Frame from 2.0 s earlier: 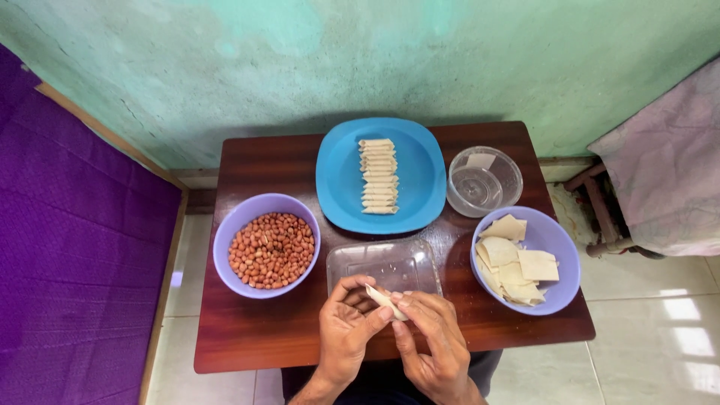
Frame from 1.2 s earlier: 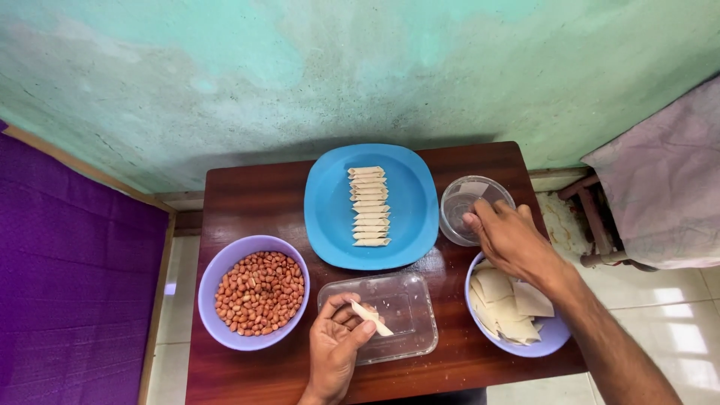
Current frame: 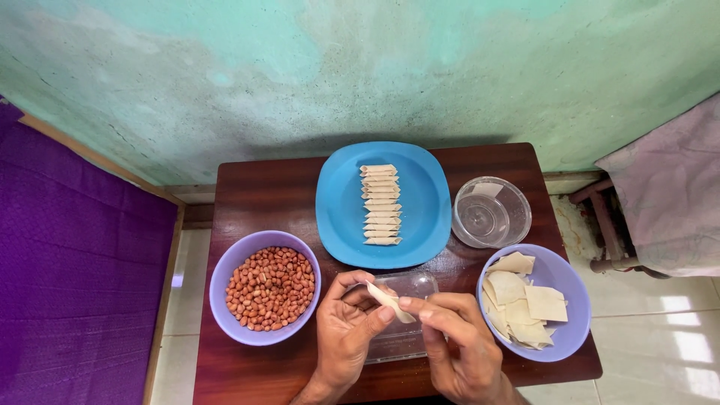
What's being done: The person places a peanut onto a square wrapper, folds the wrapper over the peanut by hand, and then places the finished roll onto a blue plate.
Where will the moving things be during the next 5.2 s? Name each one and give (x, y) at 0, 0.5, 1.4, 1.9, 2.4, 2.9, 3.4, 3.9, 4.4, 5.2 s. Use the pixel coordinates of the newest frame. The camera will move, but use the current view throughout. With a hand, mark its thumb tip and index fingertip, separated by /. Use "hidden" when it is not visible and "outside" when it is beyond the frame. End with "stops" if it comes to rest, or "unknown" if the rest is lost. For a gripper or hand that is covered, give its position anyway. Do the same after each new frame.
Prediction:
rolled peanut wrapper: (388, 301) (394, 308) (385, 298) (379, 296) (378, 300) (380, 314) (386, 312) (394, 313) (395, 315) (403, 311)
left hand: (391, 312)/(373, 282) (395, 318)/(374, 285) (388, 309)/(362, 283) (386, 309)/(361, 282) (384, 310)/(353, 287) (389, 327)/(351, 297) (401, 326)/(379, 309) (395, 316)/(393, 310) stops
right hand: (427, 326)/(423, 314) (426, 321)/(424, 311) (409, 305)/(393, 290) (421, 305)/(395, 293) (427, 298)/(388, 296) (423, 311)/(391, 312) (407, 314)/(398, 309) (410, 321)/(401, 316) (398, 321)/(404, 310) (401, 315)/(400, 302)

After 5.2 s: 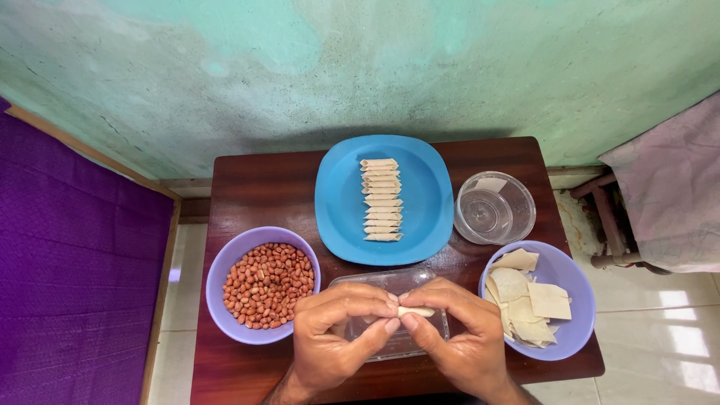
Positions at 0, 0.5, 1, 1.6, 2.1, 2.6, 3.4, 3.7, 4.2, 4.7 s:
rolled peanut wrapper: (405, 312) (403, 311) (401, 306) (401, 310) (405, 305) (403, 308) (399, 314) (395, 310) (380, 301) (384, 303)
left hand: (399, 317)/(396, 312) (395, 315)/(392, 312) (394, 312)/(389, 308) (396, 316)/(390, 309) (380, 319)/(381, 298) (383, 315)/(380, 295) (404, 323)/(397, 308) (402, 323)/(402, 300) (385, 302)/(388, 298) (391, 307)/(388, 297)

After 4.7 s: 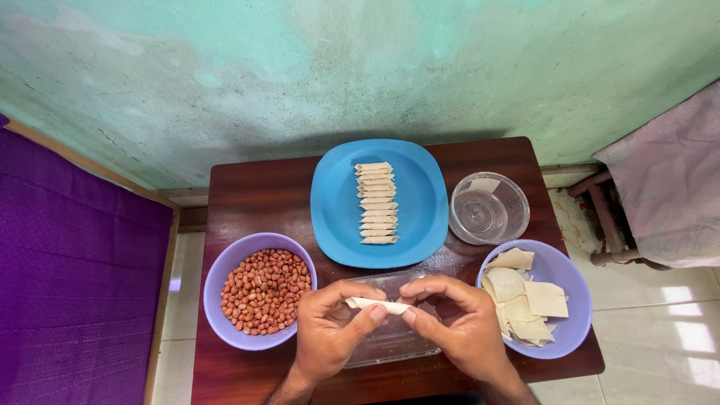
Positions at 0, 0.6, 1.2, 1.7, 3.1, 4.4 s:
rolled peanut wrapper: (378, 305) (377, 305) (377, 305) (379, 307) (401, 302) (393, 304)
right hand: (404, 313)/(404, 295) (435, 305)/(436, 293) (392, 381)/(395, 361) (414, 326)/(414, 301) (400, 308)/(399, 295) (397, 310)/(392, 294)

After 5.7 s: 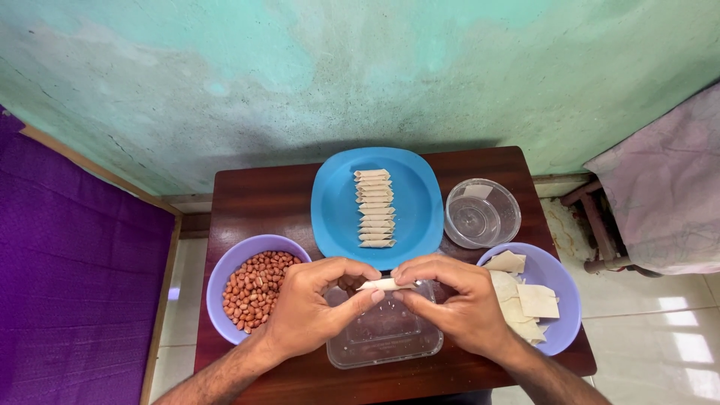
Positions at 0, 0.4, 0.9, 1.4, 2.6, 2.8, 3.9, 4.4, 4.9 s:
rolled peanut wrapper: (386, 285) (378, 226) (373, 173) stops
square dough wrapper: (538, 300) (538, 300) (538, 300) (538, 300) (538, 300) (538, 300) (538, 300) (560, 298) (520, 273)
left hand: (380, 294)/(378, 282) (367, 233)/(365, 220) (357, 187)/(360, 177) (359, 184)/(357, 176) (367, 179)/(360, 186) (382, 222)/(357, 242) (491, 297)/(495, 282) (515, 297)/(519, 287) (491, 284)/(480, 276)
right hand: (395, 297)/(397, 281) (398, 234)/(393, 219) (387, 183)/(384, 176) (389, 179)/(387, 169) (412, 172)/(410, 167) (457, 218)/(448, 214) (524, 315)/(515, 306) (554, 304)/(543, 286) (493, 309)/(496, 287)

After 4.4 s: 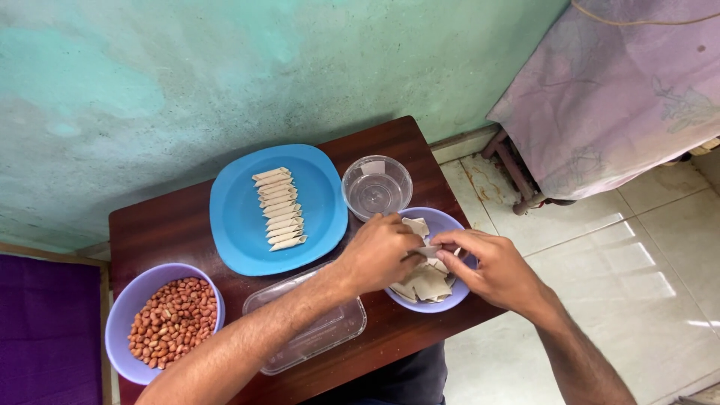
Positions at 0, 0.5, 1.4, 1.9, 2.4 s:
square dough wrapper: (428, 251) (399, 237) (400, 236) (404, 239) (418, 245)
left hand: (418, 259)/(420, 248) (394, 252)/(383, 247) (389, 249)/(386, 242) (394, 251)/(391, 244) (412, 248)/(406, 244)
right hand: (441, 256)/(429, 243) (404, 274)/(407, 253) (400, 275)/(410, 257) (438, 242)/(426, 227) (436, 250)/(424, 226)

